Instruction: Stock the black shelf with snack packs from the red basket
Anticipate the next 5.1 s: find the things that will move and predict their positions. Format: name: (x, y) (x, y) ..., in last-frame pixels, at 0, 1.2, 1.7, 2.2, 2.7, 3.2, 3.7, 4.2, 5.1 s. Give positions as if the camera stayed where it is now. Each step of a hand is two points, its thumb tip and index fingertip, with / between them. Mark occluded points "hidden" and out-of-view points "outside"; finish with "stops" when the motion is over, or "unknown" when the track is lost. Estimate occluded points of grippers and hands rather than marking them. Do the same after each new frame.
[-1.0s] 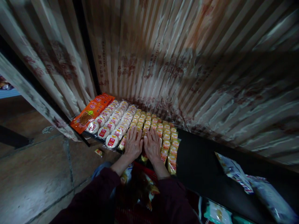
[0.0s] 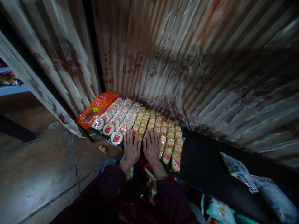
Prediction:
small yellow cake pack with red label: hidden hidden hidden hidden (151, 149) (150, 148) (149, 150) (148, 148) (145, 142)
left hand: (138, 144)/(137, 133) (134, 150)/(133, 140) (135, 148)/(135, 139) (137, 146)/(136, 136) (138, 147)/(138, 138) (141, 148)/(141, 138) (138, 147)/(140, 138) (138, 145)/(137, 135) (129, 137)/(126, 128)
right hand: (145, 140)/(146, 132) (137, 148)/(137, 141) (138, 147)/(137, 138) (145, 149)/(145, 139) (145, 164)/(148, 153) (143, 163)/(146, 152) (145, 158)/(143, 153) (144, 152)/(144, 144) (143, 149)/(143, 141)

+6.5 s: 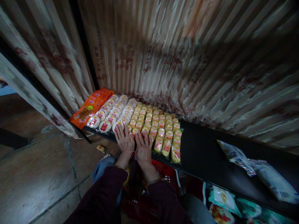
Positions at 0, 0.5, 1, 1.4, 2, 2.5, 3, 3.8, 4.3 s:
left hand: (130, 133)/(124, 125) (131, 134)/(126, 126) (132, 134)/(127, 126) (132, 134)/(127, 126) (132, 134)/(127, 126) (134, 138)/(134, 129) (140, 140)/(142, 133) (141, 140)/(143, 136) (137, 138)/(136, 129)
right hand: (138, 143)/(135, 134) (138, 147)/(136, 137) (141, 154)/(141, 144) (146, 140)/(146, 130) (146, 144)/(147, 135) (143, 154)/(141, 146) (146, 149)/(145, 141) (146, 147)/(148, 139) (148, 144)/(150, 136)

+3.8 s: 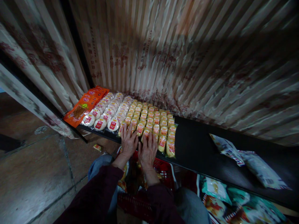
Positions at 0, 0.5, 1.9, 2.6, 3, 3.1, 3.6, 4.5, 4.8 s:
left hand: (136, 136)/(138, 132) (132, 134)/(131, 126) (135, 133)/(135, 123) (136, 133)/(136, 123) (137, 133)/(136, 123) (137, 133)/(136, 123) (138, 133)/(136, 123) (148, 146)/(151, 138) (147, 146)/(151, 138)
right hand: (142, 143)/(144, 135) (143, 140)/(145, 132) (139, 127)/(141, 121) (139, 123)/(141, 117) (139, 120)/(141, 114) (139, 119)/(141, 113) (140, 118)/(141, 114) (152, 148)/(156, 139) (151, 149)/(155, 140)

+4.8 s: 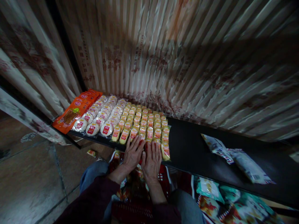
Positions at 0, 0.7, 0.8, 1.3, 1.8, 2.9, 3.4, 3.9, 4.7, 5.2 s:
small yellow cake pack with red label: (165, 151) (165, 151) (165, 151) (165, 151) (165, 151) (169, 147) (167, 144) (166, 140) (166, 143) (164, 140)
left hand: (141, 149)/(145, 141) (142, 149)/(145, 142) (143, 150)/(145, 142) (144, 149)/(148, 142) (145, 149)/(149, 142) (159, 154)/(161, 143) (156, 151)/(161, 144) (154, 150)/(160, 142) (142, 147)/(147, 137) (139, 149)/(143, 138)
right hand: (145, 153)/(148, 142) (148, 154)/(146, 144) (148, 153)/(147, 143) (151, 151)/(150, 142) (151, 149)/(154, 139) (165, 151)/(172, 142) (162, 146)/(170, 138) (162, 143)/(170, 136) (162, 145)/(171, 137) (161, 150)/(169, 140)

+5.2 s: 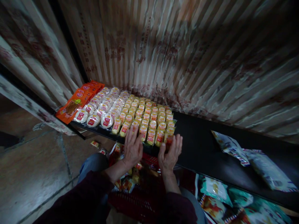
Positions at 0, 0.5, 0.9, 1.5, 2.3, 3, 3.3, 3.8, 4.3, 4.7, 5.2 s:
left hand: (140, 143)/(144, 132) (144, 137)/(145, 126) (146, 135)/(148, 125) (147, 135)/(147, 125) (150, 129)/(149, 121) (149, 129)/(149, 122) (149, 129)/(149, 121) (153, 124)/(153, 117) stops
right hand: (164, 145)/(174, 135) (154, 139)/(161, 129) (153, 137)/(161, 128) (154, 138)/(161, 129) (154, 132)/(159, 122) (153, 131)/(157, 124) (153, 131)/(158, 124) (158, 128)/(162, 118) (155, 127)/(159, 119) (156, 126)/(161, 118) (154, 123)/(154, 115)

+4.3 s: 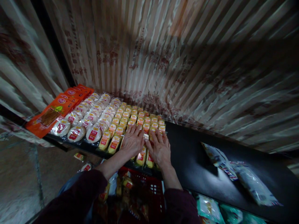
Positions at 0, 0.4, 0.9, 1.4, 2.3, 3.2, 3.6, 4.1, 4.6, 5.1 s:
left hand: (144, 138)/(144, 130) (144, 136)/(145, 127) (143, 136)/(144, 129) (143, 136)/(144, 129) (147, 138)/(146, 131) (147, 138)/(146, 131) (147, 137)/(146, 130) (146, 137)/(145, 128) (115, 132)/(115, 122) (117, 131)/(117, 122)
right hand: (148, 140)/(151, 131) (149, 139)/(153, 130) (147, 136)/(146, 126) (146, 134)/(145, 125) (154, 130)/(155, 123) (154, 124)/(154, 118) (154, 124)/(153, 119) (158, 128)/(158, 119) (126, 135)/(125, 126) (121, 129)/(122, 121)

